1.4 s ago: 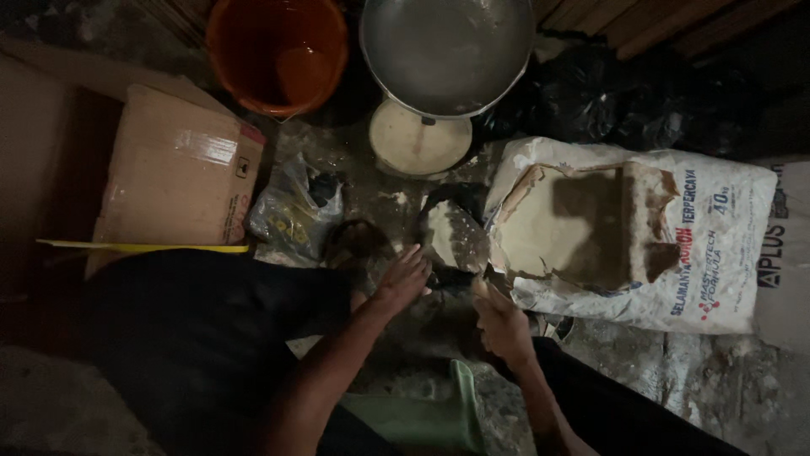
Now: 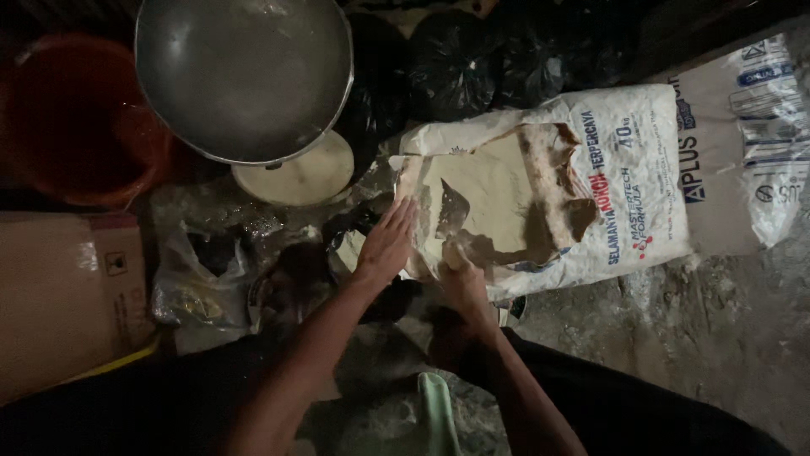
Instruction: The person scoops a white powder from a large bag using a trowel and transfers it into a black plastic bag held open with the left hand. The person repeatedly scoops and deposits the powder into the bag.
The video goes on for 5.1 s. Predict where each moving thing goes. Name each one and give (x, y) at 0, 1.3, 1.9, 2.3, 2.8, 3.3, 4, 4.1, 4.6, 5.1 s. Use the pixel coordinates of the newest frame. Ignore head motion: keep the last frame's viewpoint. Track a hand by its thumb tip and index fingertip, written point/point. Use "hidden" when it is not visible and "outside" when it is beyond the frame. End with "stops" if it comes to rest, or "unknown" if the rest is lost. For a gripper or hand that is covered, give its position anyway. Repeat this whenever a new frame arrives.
metal trowel with wooden handle: (452, 224) (475, 263) (384, 340) (354, 305) (362, 293) (358, 297) (368, 296) (365, 296) (381, 291) (376, 301)
left hand: (415, 239)/(418, 212) (398, 286)/(403, 252) (325, 298)/(326, 270) (323, 306)/(322, 280) (337, 317)/(330, 286) (347, 319)/(344, 304) (350, 324)/(350, 291) (338, 321)/(342, 293) (352, 315)/(347, 287) (350, 311)/(348, 289)
right hand: (442, 264)/(451, 247) (475, 331)/(482, 301) (418, 417)/(418, 376) (376, 359)/(381, 340) (374, 344)/(383, 311) (377, 361)/(374, 317) (397, 359)/(384, 322) (392, 367)/(383, 332) (391, 350)/(394, 331) (377, 347)/(385, 324)

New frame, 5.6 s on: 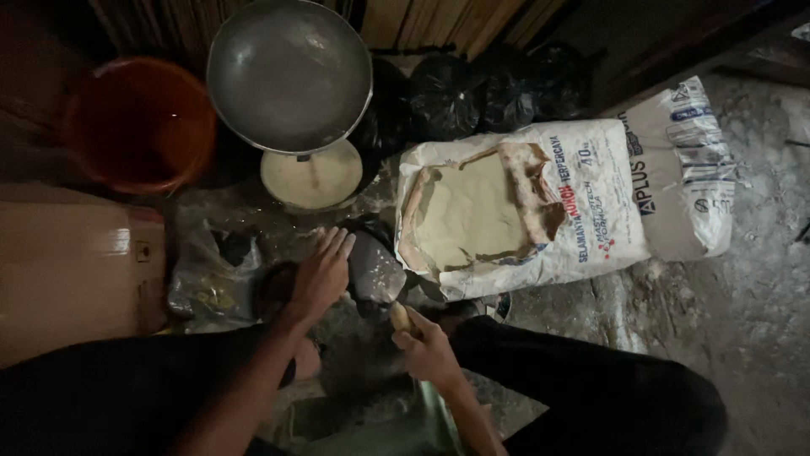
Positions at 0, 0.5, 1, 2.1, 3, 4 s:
metal trowel with wooden handle: (381, 280) (399, 261) (427, 256) (479, 233) (457, 228) (385, 300)
left hand: (348, 258)/(351, 235) (344, 276)/(356, 262) (371, 345)/(377, 320) (408, 218)/(406, 201) (399, 227)/(404, 204) (335, 274)/(338, 247)
right hand: (394, 333)/(401, 305) (404, 334)/(417, 301) (427, 334)/(439, 299) (488, 279)/(485, 261) (455, 268)/(467, 257) (414, 355)/(410, 327)

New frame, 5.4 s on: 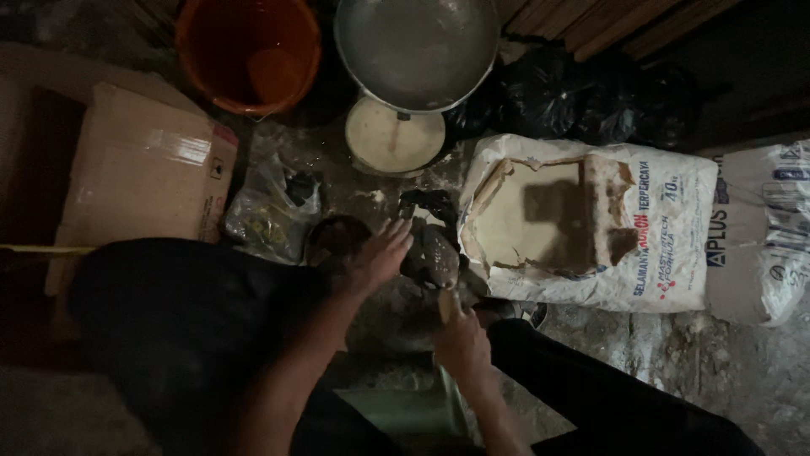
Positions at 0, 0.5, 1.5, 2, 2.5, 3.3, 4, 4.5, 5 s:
metal trowel with wooden handle: (442, 267) (450, 250) (531, 237) (569, 210) (529, 213) (546, 232) (454, 251) stops
left hand: (400, 252)/(413, 235) (398, 231)/(411, 212) (482, 251)/(473, 243) (516, 210)/(515, 193) (490, 203)/(501, 177) (470, 213)/(478, 189) (399, 207)/(404, 182) (395, 206)/(400, 187) (396, 207)/(401, 194)
right hand: (450, 329)/(451, 286) (447, 318)/(457, 278) (512, 283)/(525, 288) (548, 257)/(560, 250) (513, 243)/(526, 235) (536, 284)/(541, 279) (469, 314)/(472, 292) (453, 304)/(466, 275) (460, 327)/(476, 296)

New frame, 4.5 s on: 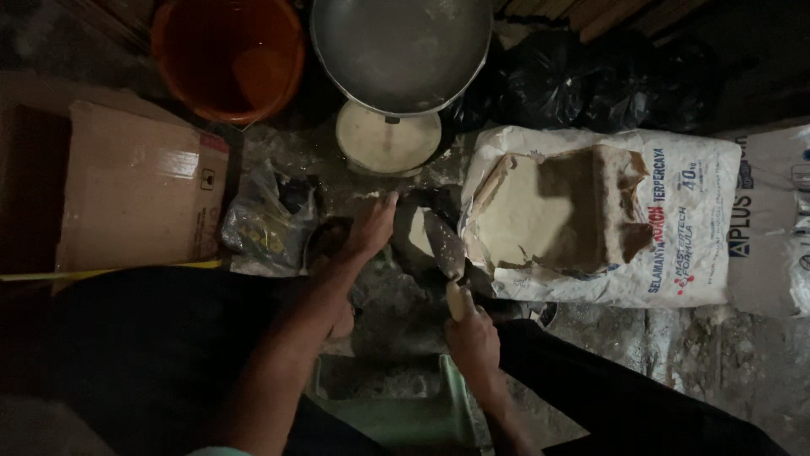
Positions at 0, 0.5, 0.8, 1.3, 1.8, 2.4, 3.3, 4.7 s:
metal trowel with wooden handle: (448, 257) (449, 266) (535, 277) (589, 234) (558, 240) (557, 224) (506, 264) (430, 253)
left hand: (389, 214)/(394, 193) (390, 216)/(394, 202) (428, 193)/(434, 171) (507, 239)/(519, 210) (496, 244)/(511, 219) (499, 243)/(507, 216) (415, 207)/(420, 174) (396, 215)/(398, 182)
right hand: (452, 320)/(465, 288) (459, 348)/(476, 313) (535, 360)/(537, 348) (565, 282)/(586, 260) (534, 270)/(558, 263) (544, 262)/(552, 258) (527, 342)/(522, 313) (444, 316)/(457, 283)

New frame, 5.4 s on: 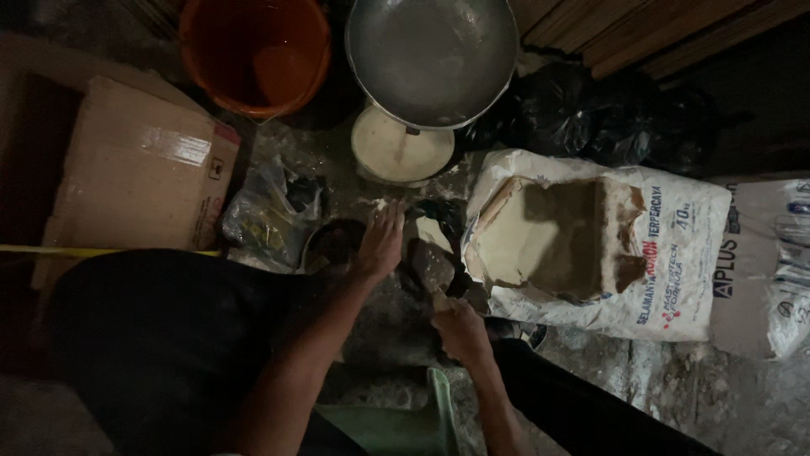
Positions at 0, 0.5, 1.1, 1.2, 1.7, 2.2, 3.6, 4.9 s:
metal trowel with wooden handle: (433, 272) (443, 269) (470, 267) (479, 266) (591, 264) (528, 252) (479, 289) (452, 281)
left hand: (398, 241)/(402, 202) (405, 233)/(410, 196) (492, 204)/(505, 171) (504, 199)/(514, 168) (505, 223)/(517, 198) (493, 226)/(509, 199) (436, 325)/(438, 306) (427, 331)/(444, 311)
right hand: (438, 304)/(447, 294) (446, 309)/(456, 297) (471, 334)/(488, 299) (475, 337)/(498, 303) (560, 310)/(575, 300) (504, 283)/(508, 275) (499, 349)/(496, 357) (463, 346)/(461, 328)

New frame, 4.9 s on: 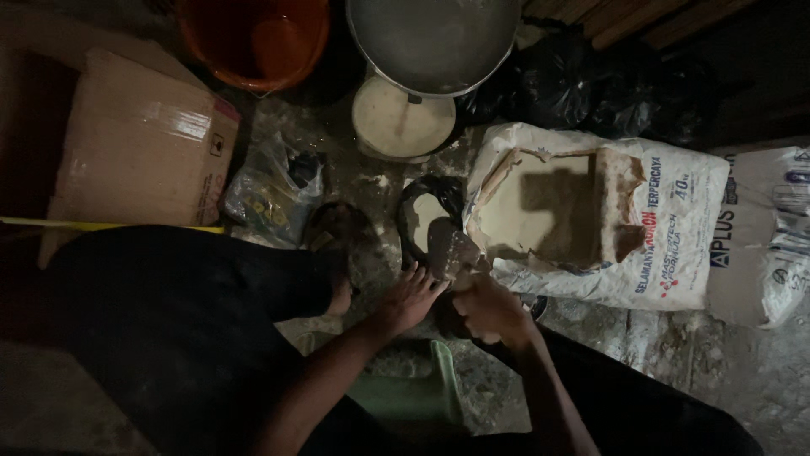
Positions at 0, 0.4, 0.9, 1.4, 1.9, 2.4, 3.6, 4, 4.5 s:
metal trowel with wooden handle: (453, 256) (436, 240) (494, 271) (547, 226) (528, 196) (522, 210) (509, 250) (462, 248) (451, 233)
left hand: (431, 300)/(447, 280) (428, 296)/(438, 279) (441, 267)/(446, 259) (500, 212)/(512, 189) (496, 196)/(506, 171) (495, 199)/(503, 174) (438, 289)/(436, 268) (404, 223)/(422, 193) (399, 208)/(422, 189)
right hand: (465, 318)/(462, 302) (429, 285)/(432, 272) (518, 304)/(521, 336) (529, 273)/(554, 250) (518, 236)/(529, 214) (512, 244)/(515, 236) (535, 315)/(526, 291) (486, 304)/(480, 282) (457, 285)/(455, 270)

